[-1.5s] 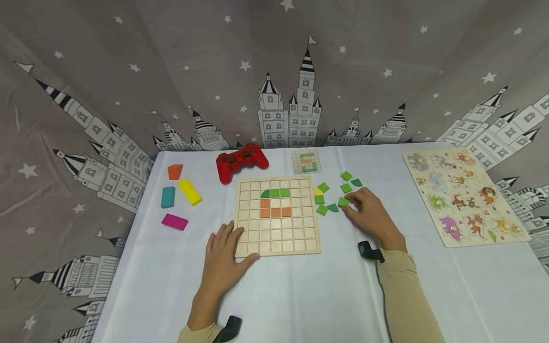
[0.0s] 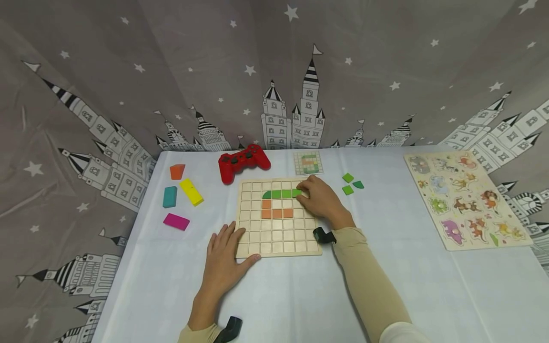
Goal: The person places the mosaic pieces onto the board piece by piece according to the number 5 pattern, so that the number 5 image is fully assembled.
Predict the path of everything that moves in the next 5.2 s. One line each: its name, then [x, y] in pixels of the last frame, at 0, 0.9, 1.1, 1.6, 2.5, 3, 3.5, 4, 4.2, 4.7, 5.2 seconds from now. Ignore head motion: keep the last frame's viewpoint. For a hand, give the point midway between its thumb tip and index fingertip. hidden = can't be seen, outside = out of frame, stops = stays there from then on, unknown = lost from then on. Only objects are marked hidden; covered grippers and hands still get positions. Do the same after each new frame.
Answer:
yellow quarter-circle tile: hidden hidden hidden [320, 195] [340, 198] [338, 197] [331, 197] [313, 205] [307, 209] [301, 213] [298, 212]
right hand: [287, 192] [287, 193] [286, 193] [308, 195] [328, 199] [328, 197] [320, 198] [302, 206] [296, 209] [289, 213] [288, 213]

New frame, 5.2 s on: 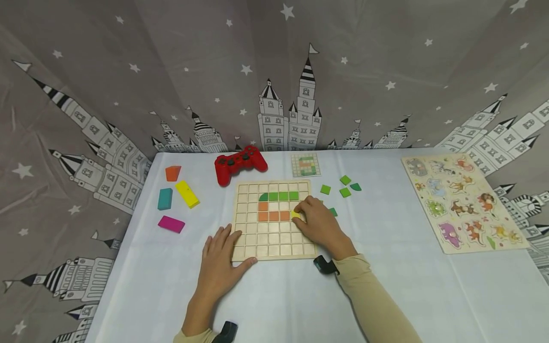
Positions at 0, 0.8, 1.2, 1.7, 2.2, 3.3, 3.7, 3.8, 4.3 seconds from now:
light green square tile: [345, 192] [345, 192] [345, 192] [345, 192] [345, 191] [322, 207] [301, 222] [299, 224] [296, 225]
right hand: [285, 216] [283, 216] [282, 215] [295, 207] [338, 193] [311, 208] [292, 222] [290, 224] [287, 226]

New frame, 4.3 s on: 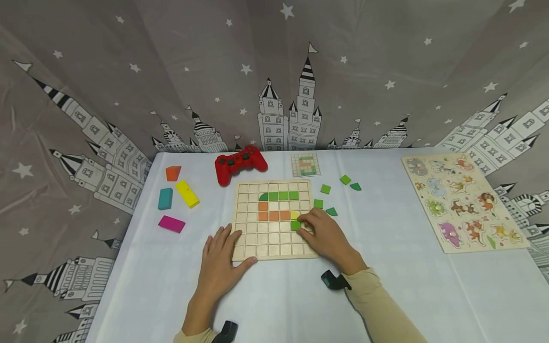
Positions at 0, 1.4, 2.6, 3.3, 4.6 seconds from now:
light green square tile: hidden hidden [320, 212] [301, 232] [296, 236]
right hand: [287, 225] [298, 219] [311, 214] [294, 234] [287, 237]

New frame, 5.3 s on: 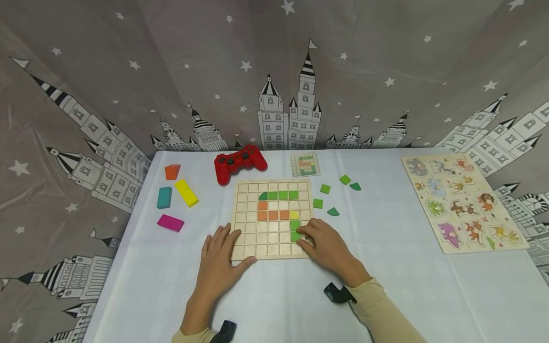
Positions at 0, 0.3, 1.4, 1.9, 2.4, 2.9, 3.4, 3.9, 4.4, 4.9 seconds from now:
dark green quarter-circle tile: [333, 212] [333, 212] [333, 212] [332, 213] [325, 218] [301, 242] [297, 248] stops
right hand: [287, 237] [287, 237] [325, 214] [324, 214] [315, 218] [292, 242] [288, 247] [287, 247] [287, 247] [295, 233]

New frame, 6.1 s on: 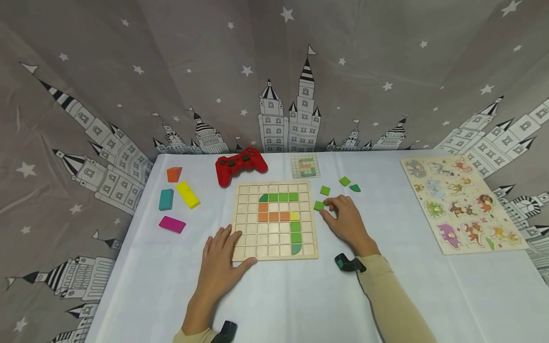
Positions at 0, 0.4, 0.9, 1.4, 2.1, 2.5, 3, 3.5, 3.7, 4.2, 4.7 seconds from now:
light green square tile: [319, 206] [302, 221] [287, 248] stops
right hand: [312, 207] [296, 223] [280, 248] [277, 250] [278, 249] [278, 249] [277, 249] [284, 237] [297, 220] [319, 192] [317, 193]

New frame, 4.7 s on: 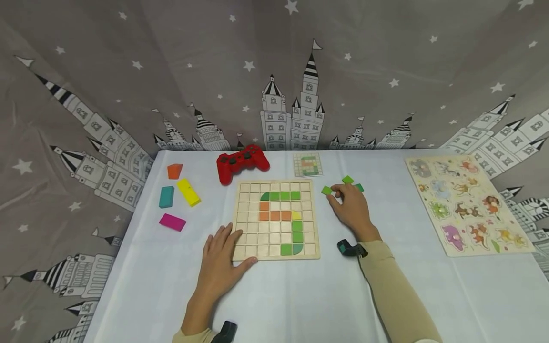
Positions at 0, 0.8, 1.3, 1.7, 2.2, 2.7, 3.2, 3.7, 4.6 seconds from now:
light green square tile: [327, 191] [295, 225] [277, 249] stops
right hand: [319, 192] [288, 226] [269, 249] [266, 250] [267, 250] [267, 250] [265, 250] [299, 211] [349, 186]

